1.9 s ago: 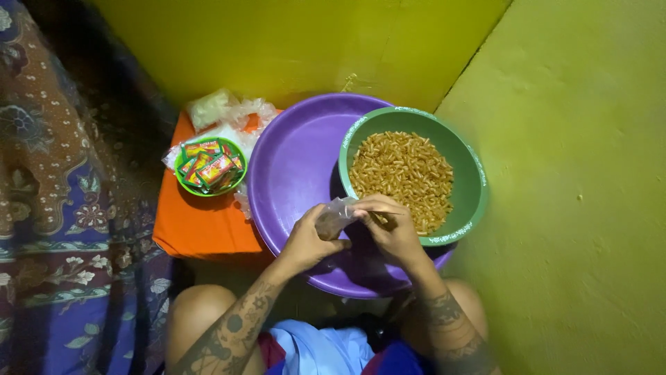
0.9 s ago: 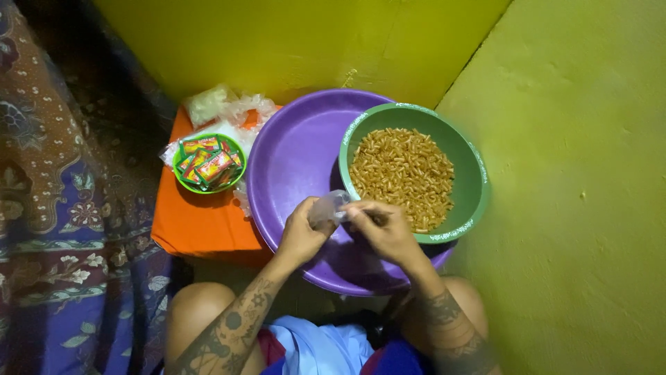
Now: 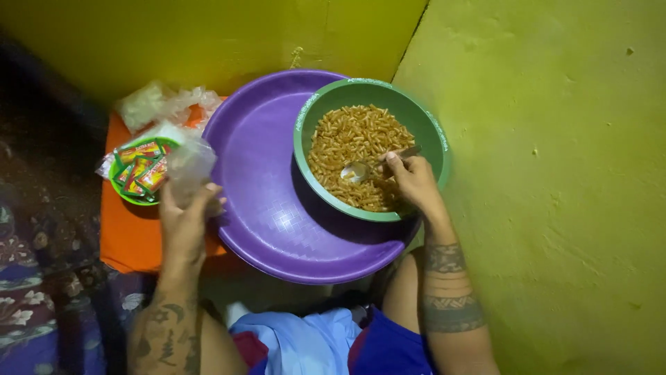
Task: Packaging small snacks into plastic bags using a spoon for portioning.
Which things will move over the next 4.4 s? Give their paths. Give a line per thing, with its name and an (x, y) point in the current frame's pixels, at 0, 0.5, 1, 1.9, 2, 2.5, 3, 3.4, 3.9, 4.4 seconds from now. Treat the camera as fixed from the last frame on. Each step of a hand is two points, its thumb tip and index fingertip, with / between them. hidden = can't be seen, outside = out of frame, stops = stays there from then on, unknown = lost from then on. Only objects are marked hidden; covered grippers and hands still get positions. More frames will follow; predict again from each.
small clear plastic bag: (188, 170) (270, 192) (291, 202) (289, 213) (288, 218) (296, 212) (293, 203) (285, 200) (296, 210) (291, 210)
metal spoon: (379, 162) (392, 157) (329, 186) (319, 199) (318, 201) (336, 191) (333, 196) (324, 202) (334, 197) (325, 209)
left hand: (216, 185)/(187, 172) (292, 209)/(268, 189) (301, 223)/(288, 201) (296, 212)/(300, 182) (295, 211)/(297, 179) (333, 238)/(322, 188) (309, 218)/(296, 196) (297, 213)/(285, 192) (312, 222)/(302, 197) (306, 221)/(297, 202)
right hand: (383, 152)/(379, 169) (407, 139)/(392, 152) (329, 182)/(317, 184) (305, 203)/(300, 202) (299, 208)/(295, 211) (319, 194)/(310, 199) (319, 194)/(313, 191) (305, 202)/(295, 195) (309, 198)/(299, 197) (304, 210)/(300, 212)

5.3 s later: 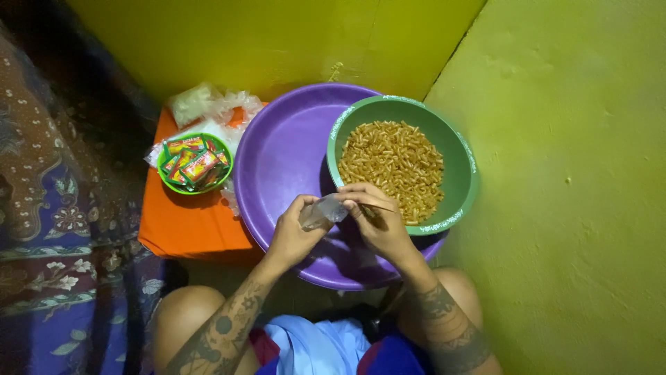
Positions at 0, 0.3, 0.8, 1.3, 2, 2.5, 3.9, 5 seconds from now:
small clear plastic bag: (323, 213) (320, 214) (322, 213) (320, 212) (327, 212) (284, 187) (315, 208) (320, 217)
metal spoon: (364, 205) (353, 217) (361, 208) (361, 209) (367, 199) (410, 176) (374, 183) (346, 205)
left hand: (332, 227)/(323, 204) (331, 229)/(324, 206) (330, 228)/(325, 206) (323, 229)/(321, 206) (334, 238)/(328, 210) (305, 203)/(286, 187) (322, 224)/(315, 210) (312, 208)/(327, 209)
right hand: (344, 201)/(334, 201) (327, 214)/(324, 215) (339, 206)/(332, 207) (338, 206)/(330, 205) (354, 200)/(345, 197) (414, 173)/(403, 174) (374, 177)/(358, 187) (323, 210)/(328, 224)

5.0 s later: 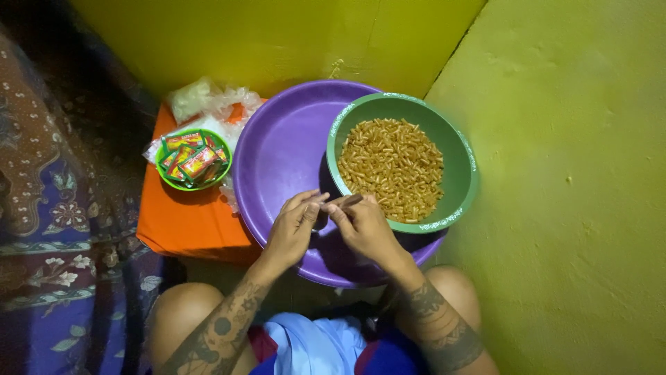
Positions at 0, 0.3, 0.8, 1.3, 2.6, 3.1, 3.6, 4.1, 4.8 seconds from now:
metal spoon: (347, 202) (343, 215) (339, 216) (358, 199) hidden hidden (350, 212) (352, 220) (392, 175)
left hand: (313, 204)/(327, 205) (307, 203)/(327, 192) (310, 204)/(330, 192) (326, 215)/(312, 211) (306, 208)/(314, 202) (309, 210)/(318, 204) (322, 213)/(306, 187) (326, 244)/(322, 188) (324, 221)/(308, 190)
right hand: (324, 207)/(328, 220) (322, 217)/(316, 215) (317, 223)/(309, 219) (332, 201)/(330, 204) (320, 222)/(317, 221) (313, 237)/(315, 238) (332, 222)/(332, 224) (310, 221)/(315, 213) (415, 168)/(408, 165)

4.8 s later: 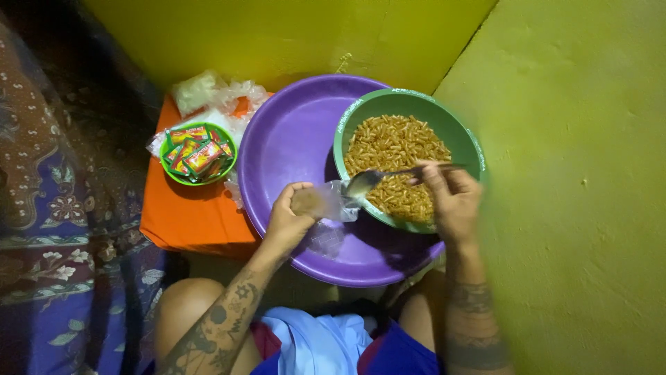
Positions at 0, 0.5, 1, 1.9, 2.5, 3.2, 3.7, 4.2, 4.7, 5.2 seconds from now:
small clear plastic bag: (324, 202) (303, 180) (316, 190) (320, 206) (326, 207) (322, 200) (329, 208) (334, 206) (333, 212) (330, 207)
metal spoon: (401, 173) (428, 165) (424, 169) (354, 206) (365, 204) (355, 209) (364, 195) (370, 201) (357, 205) (358, 203)
left hand: (329, 219)/(314, 187) (312, 199)/(295, 185) (324, 208)/(299, 187) (324, 222)/(310, 193) (334, 217)/(324, 190) (327, 215)/(319, 192) (338, 230)/(335, 192) (350, 239)/(342, 212) (347, 252)/(346, 223) (334, 241)/(338, 222)
right hand: (425, 166)/(417, 163) (445, 165)/(444, 158) (448, 160)/(442, 155) (337, 205)/(331, 200) (349, 201)/(344, 196) (337, 207)/(331, 204) (347, 199)/(343, 197) (351, 199)/(348, 200) (344, 205)/(340, 205) (338, 205)/(335, 202)

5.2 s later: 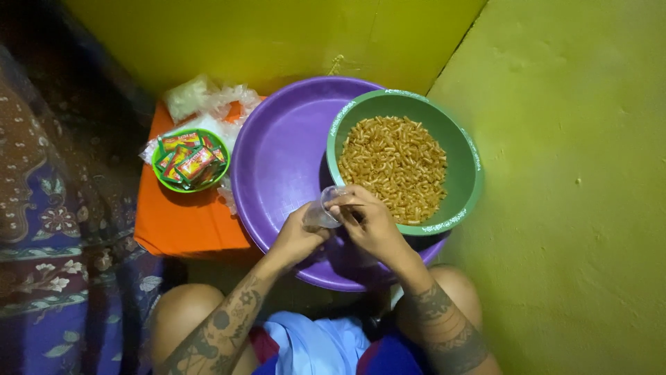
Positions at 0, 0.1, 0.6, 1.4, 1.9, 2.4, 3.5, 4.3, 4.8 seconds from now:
small clear plastic bag: (324, 209) (323, 211) (325, 206) (320, 204) (274, 194) (208, 158) (323, 204) (324, 211) (323, 214)
metal spoon: (351, 205) (351, 204) (360, 191) (359, 197) (409, 168) (409, 168) (359, 207) (366, 195) (364, 200)
left hand: (329, 243)/(332, 224) (329, 237)/(329, 219) (328, 229)/(322, 210) (328, 222)/(322, 203) (286, 205)/(280, 187) (244, 175)/(220, 165) (326, 226)/(318, 207) stops
right hand: (331, 208)/(327, 205) (332, 211)/(327, 203) (368, 190)/(360, 187) (347, 197)/(343, 197) (438, 159)/(422, 165) (426, 164)/(419, 161) (359, 195)/(350, 190) (365, 190)/(351, 192) (353, 193)/(341, 197)

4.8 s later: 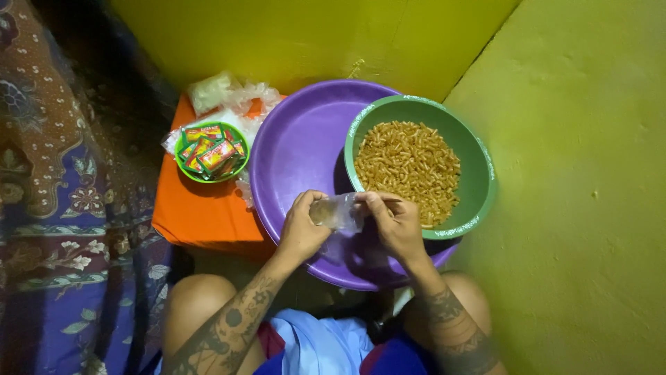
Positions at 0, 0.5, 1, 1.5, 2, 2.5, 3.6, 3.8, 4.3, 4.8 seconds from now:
left hand: (335, 225)/(328, 202) (342, 222)/(338, 205) (345, 219)/(341, 207) (348, 235)/(342, 208) (343, 232)/(339, 208) (341, 231)/(336, 206) (340, 231)/(336, 207) (344, 232)/(339, 208) (344, 233)/(337, 209) (349, 242)/(345, 211)
right hand: (368, 193)/(356, 197) (359, 201)/(352, 200) (349, 210)/(346, 207) (358, 203)/(350, 203) (363, 199)/(359, 199) (364, 200)/(358, 200) (363, 199)/(357, 200) (355, 207)/(351, 207) (361, 202)/(358, 203) (356, 212)/(357, 219)

